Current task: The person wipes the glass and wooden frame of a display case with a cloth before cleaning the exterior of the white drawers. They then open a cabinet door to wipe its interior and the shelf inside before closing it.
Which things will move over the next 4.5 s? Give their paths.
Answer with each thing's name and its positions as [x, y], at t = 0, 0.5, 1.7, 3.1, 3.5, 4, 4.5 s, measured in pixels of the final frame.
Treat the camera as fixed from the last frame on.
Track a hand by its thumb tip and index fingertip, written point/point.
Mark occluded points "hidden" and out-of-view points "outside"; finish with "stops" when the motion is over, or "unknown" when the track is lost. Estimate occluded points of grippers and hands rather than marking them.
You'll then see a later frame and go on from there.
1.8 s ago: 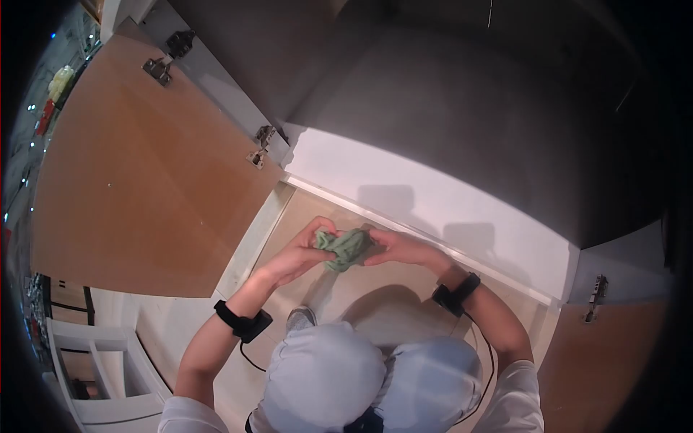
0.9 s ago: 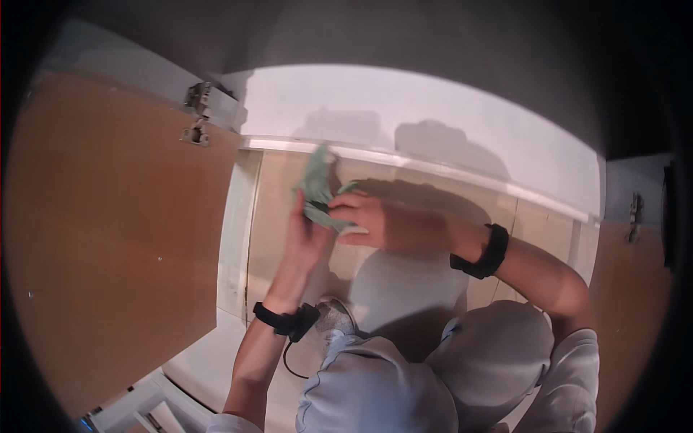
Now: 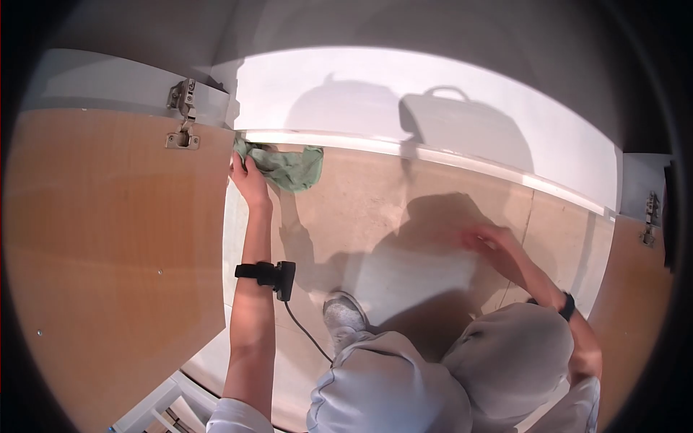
green cleaning cloth: [281, 166] [288, 164] [363, 171] [448, 230] [434, 249] [417, 204] [418, 195]
left hand: [247, 157]/[240, 147] [255, 153]/[239, 141] [402, 174]/[391, 148] [417, 267]/[456, 236] [412, 254]/[415, 236] [387, 166]/[389, 158] [399, 167]/[400, 158]
right hand: [471, 241]/[463, 238] [539, 302]/[530, 301] [483, 227]/[471, 226] [470, 245]/[471, 209] [436, 247]/[438, 233] [427, 184]/[427, 171] [442, 189]/[435, 154]

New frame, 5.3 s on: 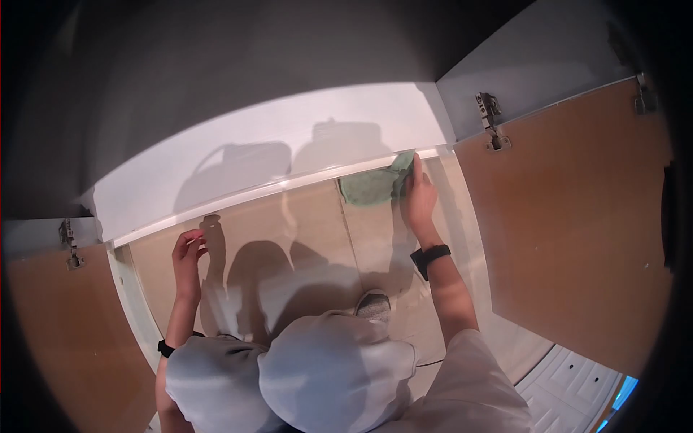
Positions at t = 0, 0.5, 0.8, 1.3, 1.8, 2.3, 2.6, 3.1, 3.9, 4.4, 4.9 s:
green cleaning cloth: [377, 183] [415, 172] [419, 176] [392, 156] [316, 216] [280, 219] [263, 225] [291, 195] [206, 48] outside outside
white cabinet door with brown inner face: [70, 336] [70, 336] [70, 336] [70, 336] [70, 336] hidden hidden hidden [103, 7] outside outside
left hand: [197, 239]/[201, 233] [184, 253]/[190, 251] [168, 286]/[173, 284] [178, 339]/[182, 337] [170, 411]/[170, 407] unknown
right hand: [410, 179]/[418, 153] [449, 167]/[451, 167] [444, 185]/[448, 184] [407, 126]/[411, 110] [316, 211]/[312, 201] [276, 213]/[277, 208] [257, 218]/[260, 214] [283, 178]/[286, 174] [203, 54]/[195, 45] outside outside

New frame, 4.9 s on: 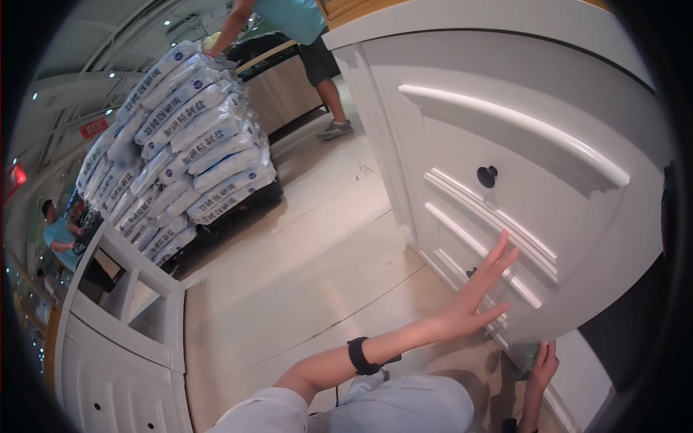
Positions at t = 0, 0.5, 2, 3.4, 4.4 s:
green cleaning cloth: [528, 358] [567, 296] [592, 284] [590, 271] [576, 276]
left hand: [506, 310]/[519, 252] [564, 302]/[570, 281] [601, 286]/[599, 293] [592, 278]/[602, 271] [572, 283]/[586, 267]
right hand: [543, 347]/[544, 341] [574, 296]/[575, 291] unknown

